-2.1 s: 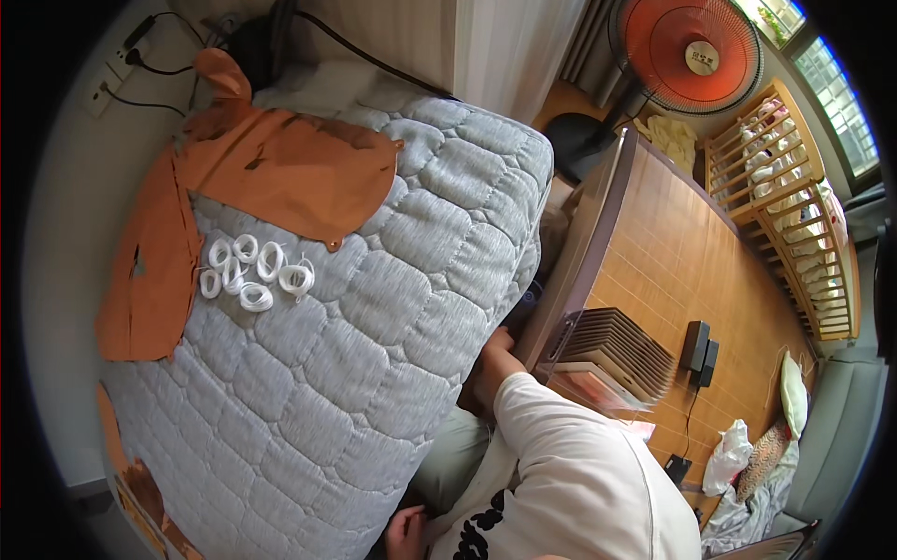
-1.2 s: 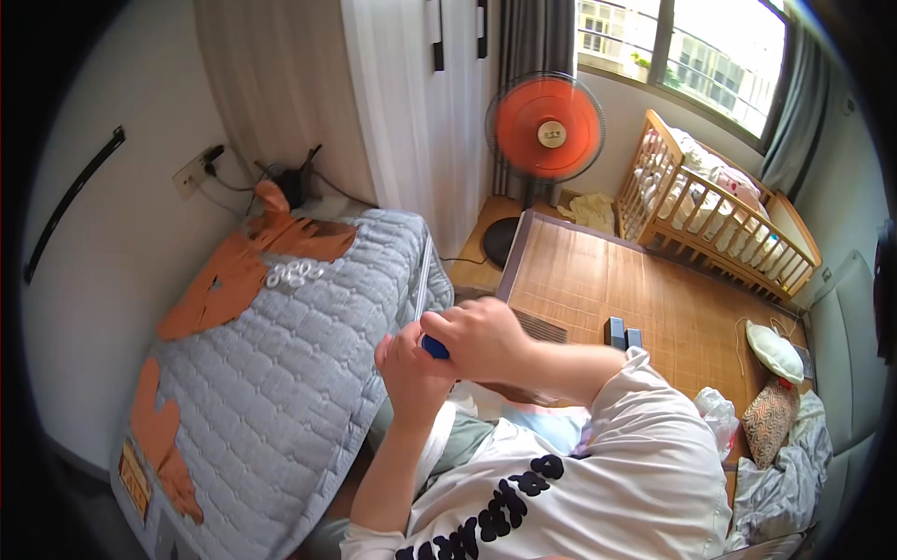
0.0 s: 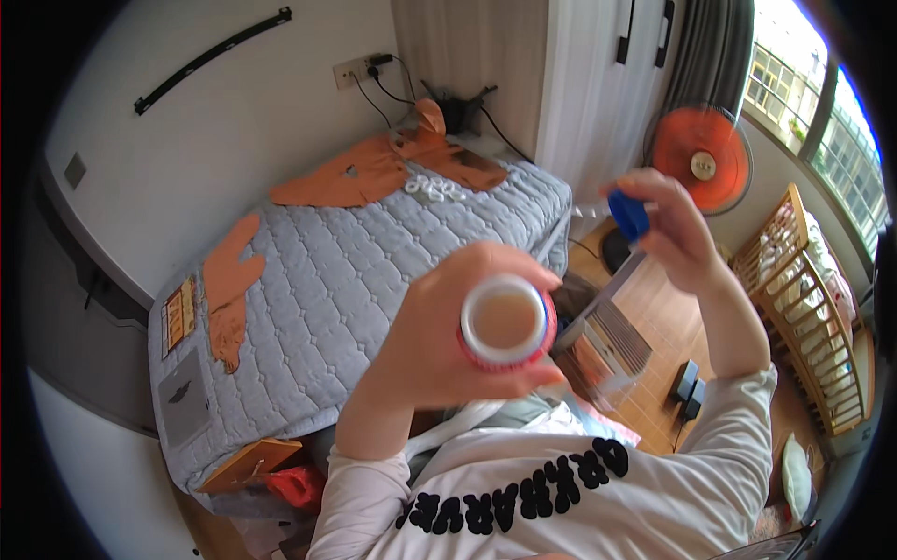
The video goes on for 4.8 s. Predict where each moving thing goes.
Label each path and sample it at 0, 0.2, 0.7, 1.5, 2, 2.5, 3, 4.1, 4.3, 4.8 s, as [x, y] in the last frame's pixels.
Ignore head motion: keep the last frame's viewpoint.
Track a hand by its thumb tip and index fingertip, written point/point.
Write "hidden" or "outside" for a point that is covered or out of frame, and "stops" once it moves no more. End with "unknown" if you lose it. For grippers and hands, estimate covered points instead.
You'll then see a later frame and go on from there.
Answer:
light blue and red drink bottle: [506, 325] [506, 373] [487, 391] outside outside hidden hidden [345, 403] [317, 437] [335, 499]
blue bottle cap: [628, 214] [633, 265] [630, 261] [618, 286] [612, 287] hidden hidden [373, 358] [314, 424] [351, 476]
left hand: [551, 378]/[546, 280] [590, 426]/[569, 360] [644, 462]/[595, 551] unknown
right hand: [640, 237]/[617, 182] [642, 300]/[627, 248] [637, 276]/[627, 243] [618, 309]/[608, 267] [613, 310]/[604, 271] [610, 310]/[600, 271] [606, 311]/[594, 269] [384, 400]/[354, 337] [335, 435]/[301, 412] [341, 479]/[358, 460]

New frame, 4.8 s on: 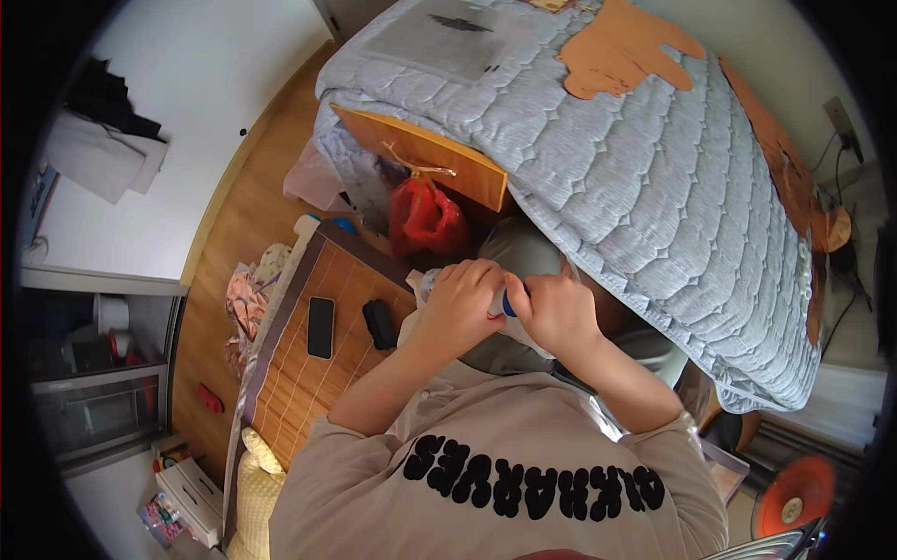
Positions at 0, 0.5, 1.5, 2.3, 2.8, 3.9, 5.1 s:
light blue and red drink bottle: [462, 291] [449, 245] [476, 228] [455, 231] [405, 226] hidden hidden
blue bottle cap: [509, 302] [498, 247] [538, 232] [514, 234] [437, 223] hidden hidden
red plastic drawstring bag: [426, 218] [426, 218] [426, 218] [407, 232] [395, 227] [406, 223] [417, 219]
left hand: [502, 308]/[503, 284] [491, 248]/[486, 230] [433, 224]/[420, 204] [392, 243]/[387, 221] [397, 252]/[373, 207] [399, 239]/[382, 203] [407, 232]/[396, 210]
right hand: [501, 293]/[533, 301] [476, 248]/[503, 244] [520, 225]/[536, 224] [511, 225]/[525, 222] [426, 220]/[446, 210] [438, 187]/[430, 176] [442, 182]/[432, 179]

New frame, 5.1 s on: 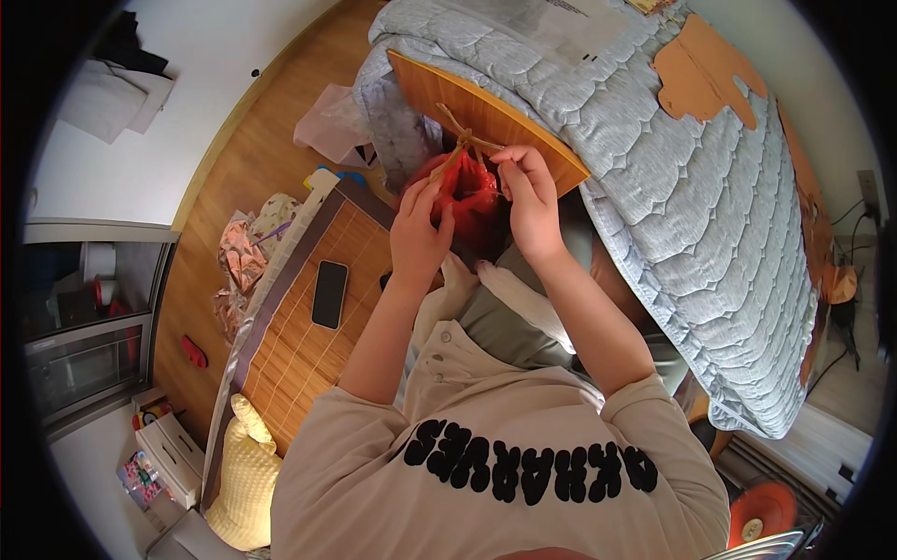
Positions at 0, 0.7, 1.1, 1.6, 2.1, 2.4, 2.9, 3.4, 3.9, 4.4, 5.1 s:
left hand: [446, 206]/[439, 180] [450, 213]/[446, 183] [451, 209]/[447, 182] [457, 211]/[457, 185] [465, 214]/[465, 198] [472, 254]/[473, 235] [428, 193]/[429, 167] [443, 165]/[441, 136] [435, 159]/[436, 136] [442, 188]/[435, 172] [447, 213]/[441, 201]
right hand: [505, 163]/[495, 158] [469, 177]/[458, 172] [489, 191]/[484, 182] [472, 191]/[473, 189] [487, 227]/[485, 225] [495, 249]/[495, 242] [501, 240]/[517, 225] [484, 228]/[507, 224] [496, 214]/[516, 214] [503, 233]/[516, 227] [506, 231]/[508, 220]

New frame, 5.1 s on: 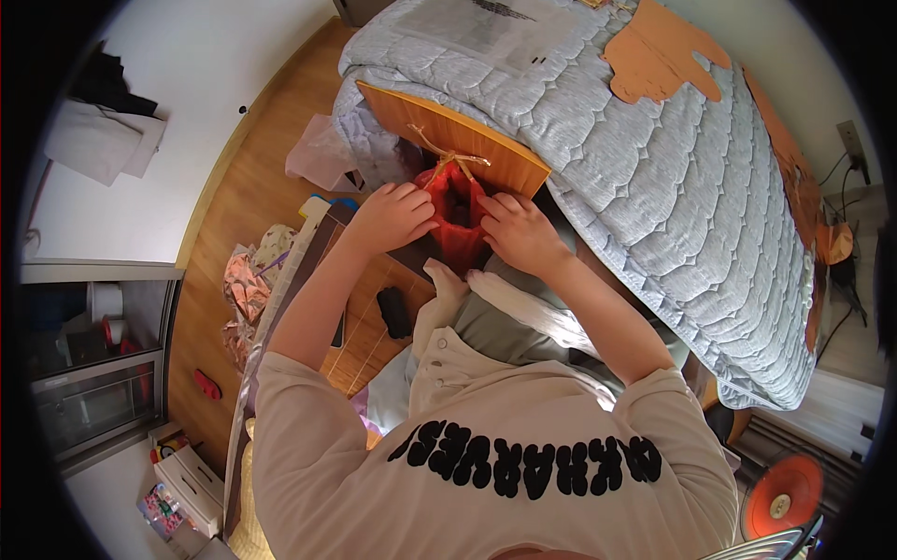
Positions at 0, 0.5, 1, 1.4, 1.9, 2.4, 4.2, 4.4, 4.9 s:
red plastic drawstring bag: [455, 213] [514, 203] stops
copper foil letter A balloon: [789, 168] [789, 168] [789, 168] [789, 168] [789, 168] [791, 167] hidden hidden [838, 469]
left hand: [431, 226]/[423, 215] [427, 237]/[434, 221] [453, 225]/[461, 207] [612, 218]/[627, 213] [770, 206]/[776, 192] [770, 210]/[772, 181] [768, 214]/[773, 183] [775, 206]/[774, 175] [767, 449]/[829, 423]
right hand: [489, 237]/[489, 226] [512, 301]/[488, 278] unknown

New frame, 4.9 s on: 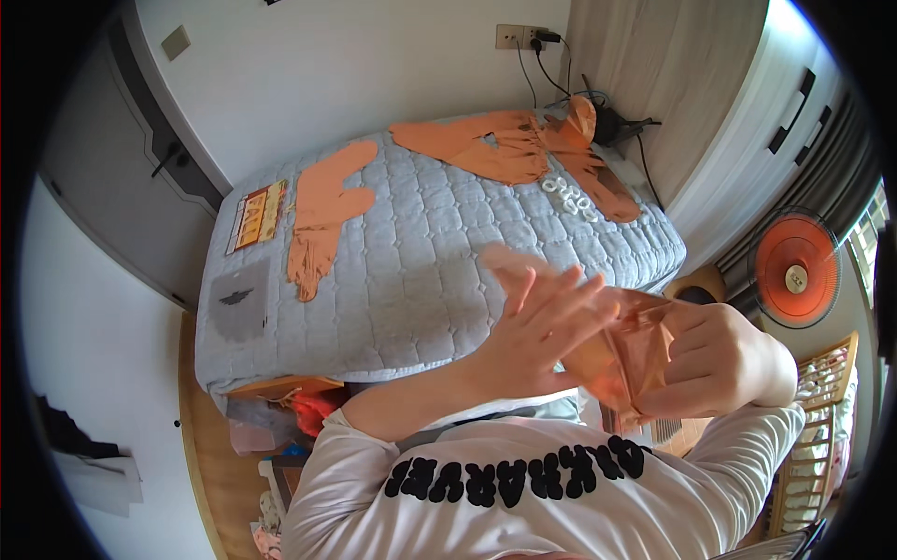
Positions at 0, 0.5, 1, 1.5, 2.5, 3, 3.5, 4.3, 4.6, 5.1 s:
copper foil letter A balloon: [617, 343] [518, 370] [530, 357] [562, 361] [522, 364] [490, 332] [460, 335] [501, 333] [491, 326] [455, 275]
left hand: [593, 374]/[608, 300] [517, 367]/[513, 353] [530, 383]/[530, 372] [544, 398]/[554, 358] [457, 385]/[454, 379] [439, 314]/[437, 312] [412, 285]/[410, 294] [440, 314]/[432, 330] [437, 297]/[432, 313] [399, 256]/[382, 245]
right hand: [647, 411]/[655, 399] [617, 338]/[579, 260] [614, 325]/[606, 312] [624, 347]/[615, 335] [598, 355]/[584, 349] [576, 286]/[563, 276] [528, 343]/[516, 331] [581, 296]/[575, 300] [567, 268]/[562, 269] [483, 209]/[489, 201]

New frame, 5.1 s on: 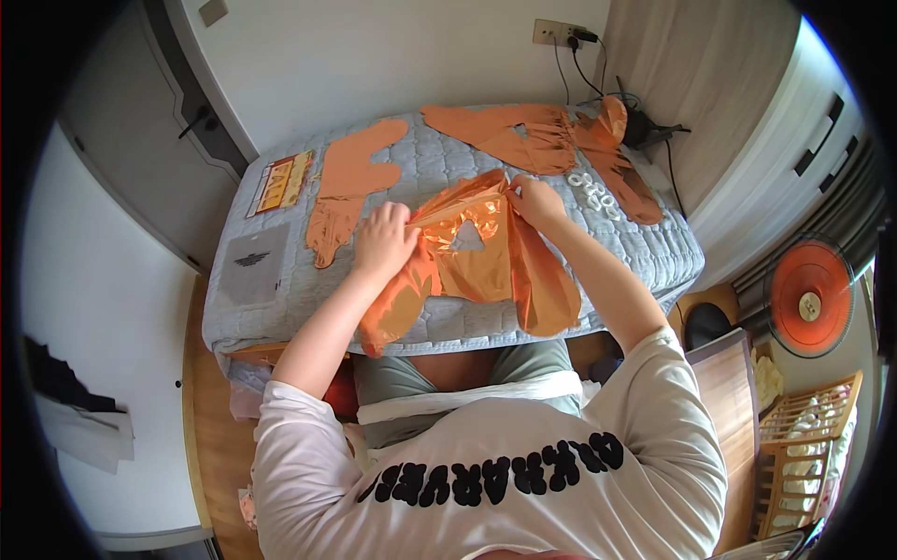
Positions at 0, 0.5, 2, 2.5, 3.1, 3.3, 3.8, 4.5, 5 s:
copper foil letter A balloon: [474, 255] [459, 242] [428, 228] [428, 228] [428, 228] [428, 228] [440, 234] [446, 225] [446, 225]
left hand: [420, 232]/[404, 219] [447, 251]/[438, 216] [348, 257]/[328, 243] [347, 267]/[329, 253] [350, 264]/[314, 248] [357, 264]/[320, 248] [356, 266]/[321, 252] [340, 262]/[303, 244] [337, 266]/[307, 247]
right hand: [508, 194]/[514, 188] [501, 280]/[491, 247] [514, 168]/[520, 158] [518, 165]/[530, 157] [434, 219]/[440, 210] [440, 233]/[445, 225] [541, 275]/[535, 250] [346, 249]/[340, 239] [339, 250]/[341, 245]

